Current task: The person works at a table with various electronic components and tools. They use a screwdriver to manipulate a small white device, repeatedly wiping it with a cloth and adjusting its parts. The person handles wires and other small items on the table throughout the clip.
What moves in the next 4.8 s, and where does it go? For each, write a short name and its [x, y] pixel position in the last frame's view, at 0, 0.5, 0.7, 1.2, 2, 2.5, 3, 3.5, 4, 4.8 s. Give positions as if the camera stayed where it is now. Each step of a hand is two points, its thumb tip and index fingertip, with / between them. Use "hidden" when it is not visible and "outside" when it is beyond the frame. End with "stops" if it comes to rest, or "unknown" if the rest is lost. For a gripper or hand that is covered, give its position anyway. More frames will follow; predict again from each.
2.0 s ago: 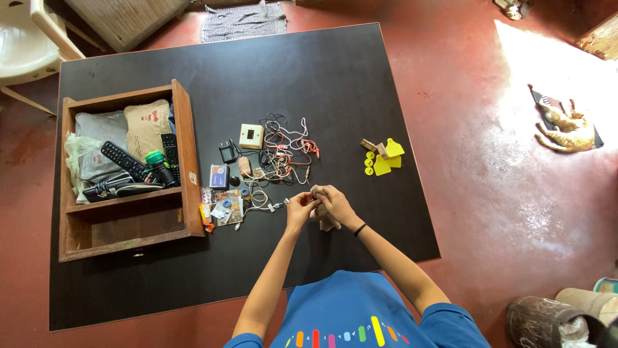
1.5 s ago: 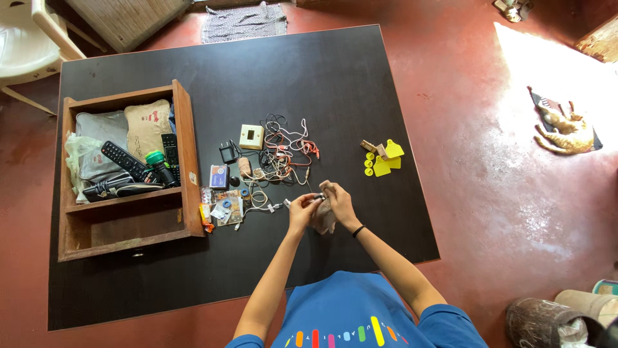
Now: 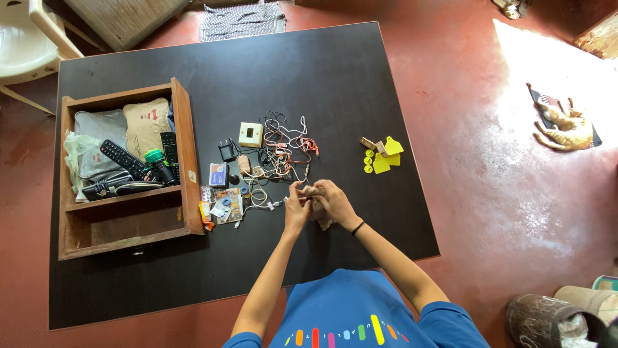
left hand: [310, 200]/[301, 182] [310, 201]/[299, 181] [312, 202]/[302, 182] [313, 204]/[301, 185] [315, 205]/[303, 186] [308, 197]/[309, 191] [304, 195]/[305, 192] [306, 197]/[308, 194] [312, 203]/[302, 192] [304, 194]/[294, 191]
right hand: [317, 196]/[317, 185] [320, 192]/[318, 182] [319, 197]/[313, 189] [319, 193]/[321, 184] [318, 200]/[314, 192] [329, 202]/[324, 194] [323, 202]/[316, 197] [316, 204]/[309, 197] [312, 197]/[308, 191] [316, 198]/[311, 192]

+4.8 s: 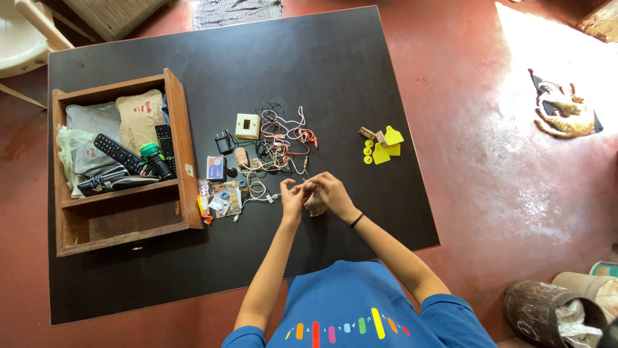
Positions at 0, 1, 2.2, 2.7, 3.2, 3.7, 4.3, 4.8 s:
beige cloth: [316, 201] [321, 201] [332, 203] [318, 196] [318, 196] [323, 189] [344, 191] [344, 191]
small black plug: hidden [305, 189] [318, 191] [352, 188] [360, 181] [355, 178] [392, 170] [392, 170]
left hand: [305, 184]/[294, 180] [299, 186]/[303, 185] [312, 185]/[316, 185] [345, 182]/[345, 184] [324, 188]/[327, 188] [303, 194]/[307, 193] [279, 208]/[282, 206] [286, 212]/[289, 210]
right hand: [317, 188]/[312, 182] [320, 191]/[319, 183] [333, 193]/[338, 178] [354, 189]/[356, 178] [361, 183]/[362, 175] [352, 176]/[354, 173] [310, 194]/[313, 192] [310, 203]/[311, 199]

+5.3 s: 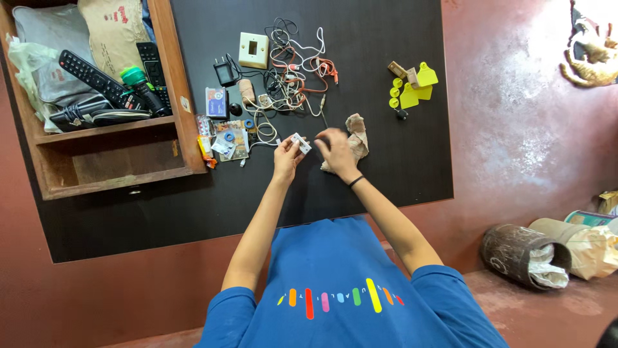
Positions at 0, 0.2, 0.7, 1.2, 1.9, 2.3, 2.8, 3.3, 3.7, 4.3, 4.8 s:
beige cloth: [355, 142] [346, 150] [310, 147] [297, 149] [301, 145] [308, 149] [314, 152] [310, 159] [307, 159] [321, 162] [316, 161]
left hand: [296, 141]/[297, 133] [297, 141]/[296, 135] [298, 132]/[302, 127] [287, 130]/[295, 127] [292, 134]/[300, 130] [304, 136]/[308, 128] [300, 137]/[303, 126] [286, 126]/[300, 125] [288, 127]/[300, 125] stops
right hand: [317, 143]/[320, 135] [345, 147]/[351, 125] [316, 148]/[310, 129] [302, 149]/[295, 136] [310, 151]/[299, 136] [308, 135]/[303, 128] [316, 141]/[306, 131] [307, 136]/[304, 126] [302, 149]/[299, 141] [319, 133]/[317, 125] [317, 135]/[313, 126]

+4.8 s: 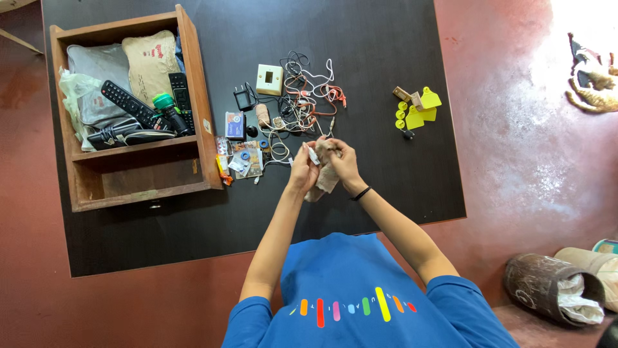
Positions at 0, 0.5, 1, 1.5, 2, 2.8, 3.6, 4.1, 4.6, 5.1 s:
beige cloth: [324, 171] [322, 157] [338, 161] [327, 182] stops
small white electrical switch: [313, 156] [307, 155] [309, 154] [295, 158] [297, 156] [298, 150] stops
black-handled screwdriver: [340, 149] [340, 149] [340, 149] [340, 149] [336, 145] [330, 155] [326, 152] [328, 153] stops
left hand: [302, 143]/[315, 141] [297, 145]/[310, 145] [298, 144]/[311, 142] [289, 152]/[296, 146] [293, 153]/[297, 144] [294, 147]/[298, 137] stops
right hand: [326, 151]/[323, 142] [325, 166]/[316, 157] [331, 162]/[324, 154] [318, 167]/[318, 160] [336, 154]/[341, 144] [335, 163]/[331, 155] stops

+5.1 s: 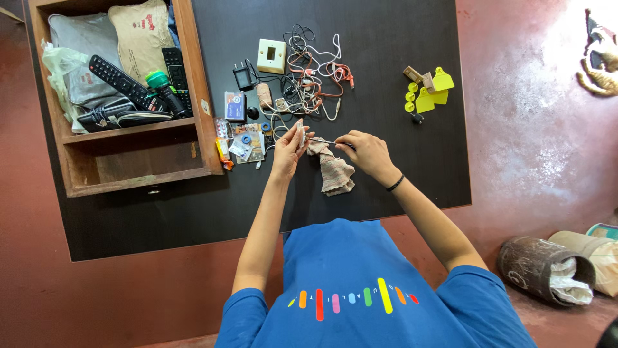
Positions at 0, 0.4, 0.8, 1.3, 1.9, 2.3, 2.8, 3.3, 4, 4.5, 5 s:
black-handled screwdriver: [335, 143] [332, 145] [336, 144] [335, 143] [335, 142] [347, 133] [347, 135] [353, 141] stops
right hand: [337, 147]/[338, 143] [335, 152]/[334, 143] [341, 143]/[340, 143] [339, 144]/[340, 141] [337, 150]/[336, 142] [348, 138]/[348, 132] [349, 143]/[349, 133] [330, 135]/[330, 134] [316, 136]/[316, 137] stops

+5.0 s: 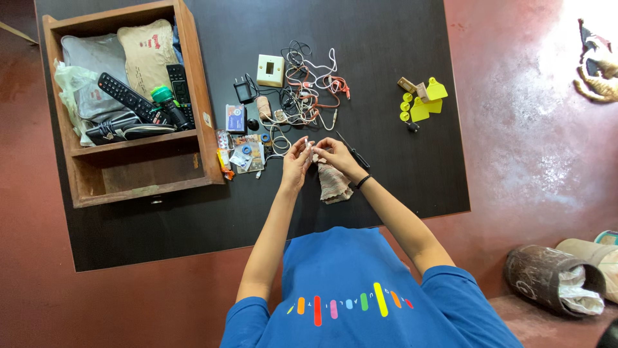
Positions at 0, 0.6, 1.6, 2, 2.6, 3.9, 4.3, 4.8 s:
right hand: [316, 149]/[315, 149] [316, 147]/[315, 147] [315, 146]/[315, 146] [315, 145]/[315, 146] [317, 144]/[315, 146] [319, 144]/[317, 143] [320, 141]/[317, 140] [322, 141]/[324, 136]

